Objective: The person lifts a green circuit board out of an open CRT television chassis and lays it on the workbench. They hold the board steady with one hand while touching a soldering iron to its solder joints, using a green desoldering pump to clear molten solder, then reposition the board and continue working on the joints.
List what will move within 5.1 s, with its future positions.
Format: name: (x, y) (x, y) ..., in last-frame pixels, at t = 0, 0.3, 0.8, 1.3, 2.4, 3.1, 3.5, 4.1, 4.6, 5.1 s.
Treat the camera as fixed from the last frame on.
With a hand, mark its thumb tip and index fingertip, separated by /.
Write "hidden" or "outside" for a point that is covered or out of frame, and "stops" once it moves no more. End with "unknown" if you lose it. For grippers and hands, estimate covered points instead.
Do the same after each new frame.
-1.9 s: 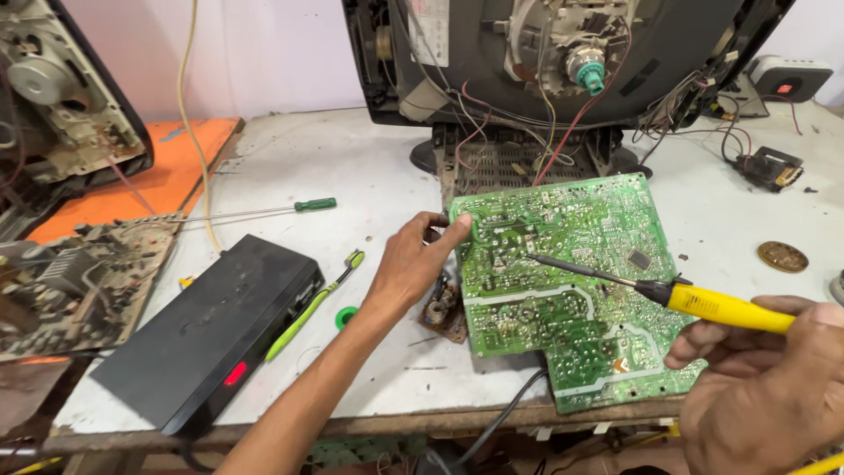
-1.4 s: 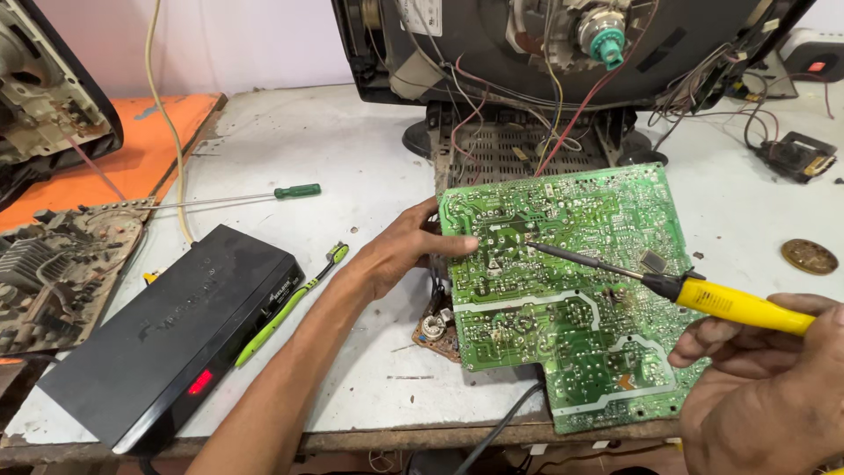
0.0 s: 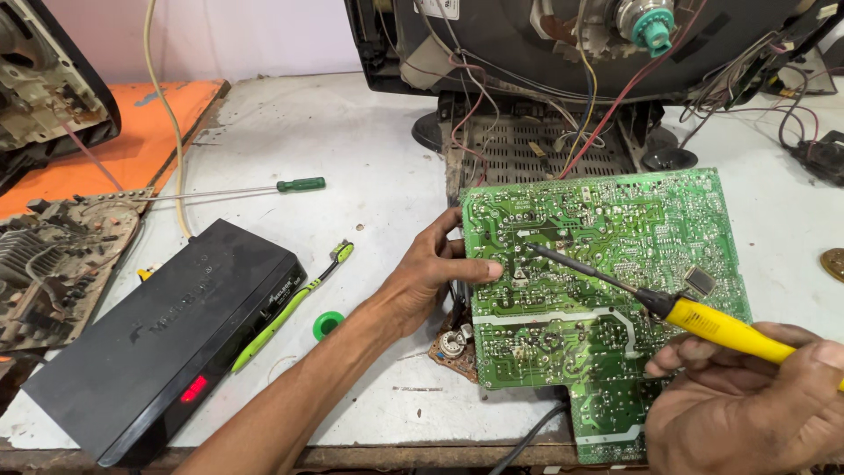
yellow soldering iron: (699, 319) (697, 316) (690, 313) (679, 304) (680, 316) (672, 321) (717, 332) (747, 368) (803, 426) (733, 429)
left hand: (490, 275)/(484, 216) (492, 276)/(483, 219) (491, 278)/(484, 220) (491, 277)/(487, 220) (492, 276)/(487, 221) (492, 276)/(487, 220) (491, 275)/(486, 221) (491, 272)/(486, 218) (460, 270)/(426, 196) (363, 352)/(380, 312)
right hand: (822, 371)/(756, 344) (815, 366)/(750, 339) (824, 350)/(734, 335) (803, 328)/(717, 322) (813, 368)/(734, 341) (801, 378)/(725, 348) (834, 428)/(785, 366) outside outside (794, 470)/(704, 446)

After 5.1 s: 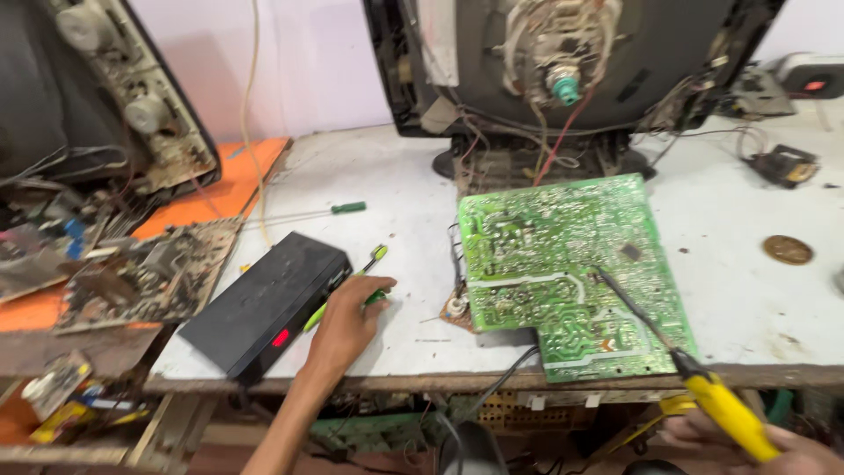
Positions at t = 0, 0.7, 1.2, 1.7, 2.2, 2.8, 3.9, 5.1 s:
yellow soldering iron: (707, 389) (685, 355) (668, 290) (691, 228) (643, 257) (624, 315) (611, 310) (599, 314)
green solder wire spool: (374, 297) (563, 386) (528, 339) (508, 259) (430, 222) (440, 236) (446, 248) (447, 249)
left hand: (395, 310)/(406, 281) (582, 416)/(565, 342) (566, 355)/(549, 337) (543, 271)/(536, 263) (473, 216)/(473, 204) (472, 227)/(469, 225) (467, 240)/(457, 243) (468, 240)/(459, 244)
right hand: (754, 416)/(687, 409) (603, 393)/(623, 401) (598, 346)/(621, 338) (628, 269)/(653, 276) (650, 247)/(639, 235) (652, 323)/(642, 300) (650, 310)/(622, 304) (632, 316)/(618, 308)

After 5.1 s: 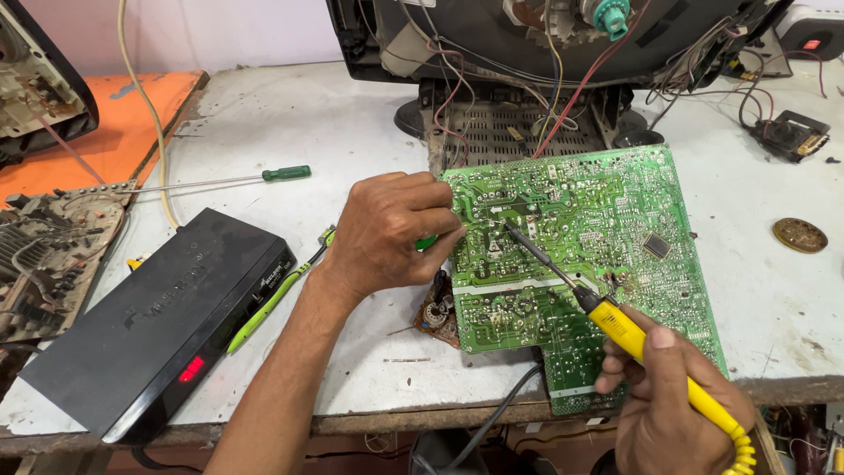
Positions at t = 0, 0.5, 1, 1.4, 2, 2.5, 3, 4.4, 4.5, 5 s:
yellow soldering iron: (615, 323) (606, 331) (605, 331) (605, 331) (600, 334) (603, 334) (605, 333) (600, 323) stops
green solder wire spool: (426, 241) (434, 245) (439, 247) (444, 248) (435, 240) (427, 229) (420, 227) (424, 230) (425, 229) (432, 229)
left hand: (456, 229)/(444, 236) (460, 231)/(450, 238) (462, 231)/(452, 238) (468, 231)/(457, 239) (454, 227)/(464, 225) (461, 220)/(476, 210) (451, 223)/(474, 182) (455, 231)/(480, 195) stops
right hand: (660, 330)/(636, 315) (640, 340)/(640, 329) (642, 341)/(641, 333) (640, 340)/(641, 332) (634, 343)/(635, 334) (647, 345)/(640, 338) (650, 346)/(643, 339) (646, 332)/(631, 326) stops

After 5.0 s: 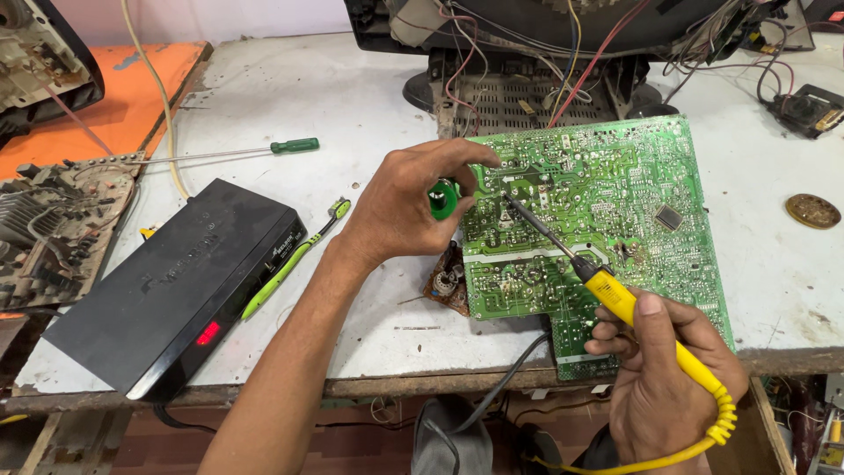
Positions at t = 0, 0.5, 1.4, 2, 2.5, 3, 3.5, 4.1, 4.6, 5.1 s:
yellow soldering iron: (609, 290) (607, 289) (600, 285) (598, 285) (634, 273) (625, 223) (628, 217) (632, 208) stops
green solder wire spool: (442, 199) (443, 196) (443, 193) (442, 190) (420, 165) (421, 175) (426, 179) (427, 181) stops
left hand: (466, 199)/(492, 165) (466, 193)/(497, 165) (466, 194)/(495, 161) (462, 192)/(490, 157) (460, 170)/(465, 134) (448, 179)/(460, 140) (450, 182)/(467, 145) (451, 185)/(467, 147) stops
right hand: (653, 298)/(639, 294) (650, 298)/(641, 295) (640, 293)/(627, 294) (635, 294)/(623, 288) (679, 280)/(659, 278) (667, 205)/(650, 219) (671, 198)/(652, 214) (673, 191)/(658, 203) stops

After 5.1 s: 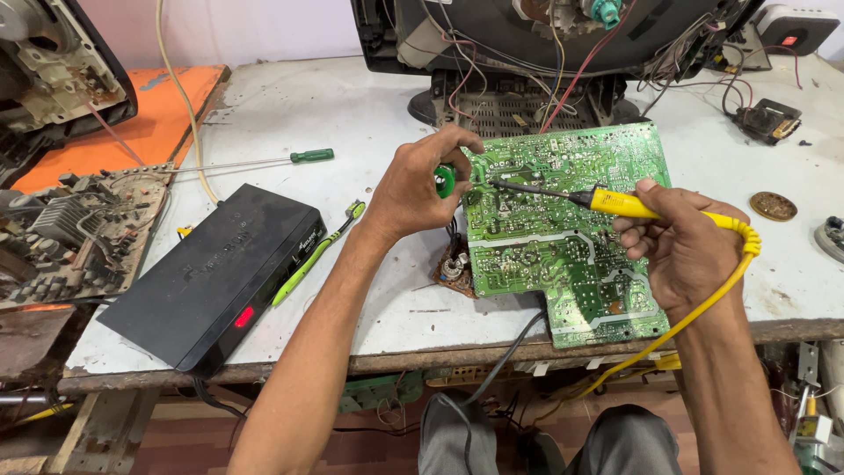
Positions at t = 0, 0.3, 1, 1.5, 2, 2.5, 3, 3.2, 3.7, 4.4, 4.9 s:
yellow soldering iron: (616, 203) (615, 204) (625, 200) (611, 204) (610, 206) (609, 208) (608, 210) (608, 211) (607, 212) (571, 157) (569, 158)
green solder wire spool: (443, 181) (445, 183) (435, 166) (442, 172) (447, 175) (451, 175) (452, 176) (454, 177) (457, 178) (457, 195) (467, 189)
left hand: (461, 184)/(478, 151) (464, 185)/(484, 154) (469, 166)/(465, 141) (466, 177)/(472, 140) (469, 180)/(476, 143) (470, 180)/(479, 146) (466, 177)/(479, 144) (471, 179)/(482, 146) (471, 176)/(483, 145) (506, 200)/(488, 146) (509, 223)/(497, 198)
right hand: (649, 186)/(639, 197) (648, 188)/(635, 197) (659, 184)/(645, 198) (644, 186)/(633, 200) (644, 192)/(629, 203) (642, 193)/(629, 206) (643, 194)/(627, 206) (643, 196)/(627, 207) (644, 198)/(626, 209) (537, 203)/(561, 182) (549, 193)/(555, 185)

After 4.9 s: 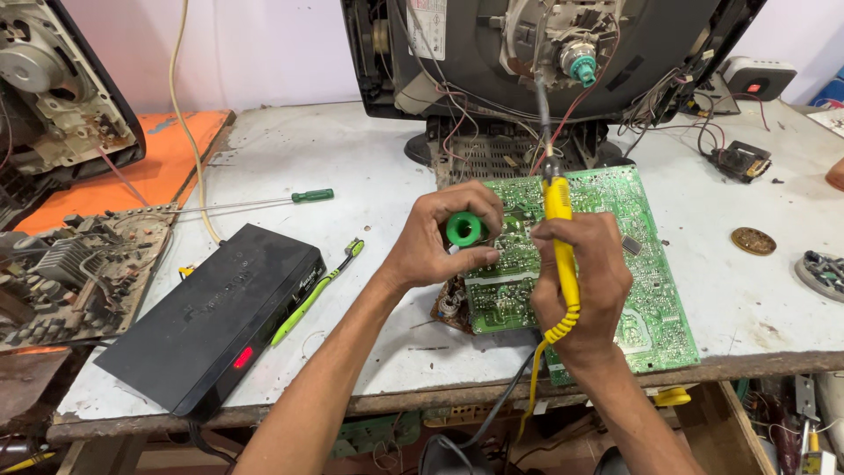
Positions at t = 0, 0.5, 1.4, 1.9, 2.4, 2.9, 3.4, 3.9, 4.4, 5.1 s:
yellow soldering iron: (558, 202) (581, 204) (583, 264) (583, 262) (584, 262) (584, 262) (584, 262) (594, 259) (586, 259) (586, 259)
green solder wire spool: (463, 230) (428, 211) (421, 210) (420, 212) (422, 212) (425, 213) stops
left hand: (504, 262)/(491, 238) (477, 216)/(470, 219) (448, 216)/(445, 215) (450, 215)/(445, 213) (449, 217)/(445, 216) (454, 215)/(445, 215) (455, 214)/(449, 216) (457, 208)/(450, 208) (461, 213)/(455, 215) (462, 213)/(456, 215)
right hand: (540, 234)/(546, 227) (557, 231)/(567, 220) (624, 259)/(590, 258) (626, 258)/(591, 259) (627, 258)/(593, 258) (625, 257)/(592, 258) (626, 257)/(592, 258) (637, 256)/(603, 258) (630, 256)/(598, 257) (629, 256)/(598, 257)

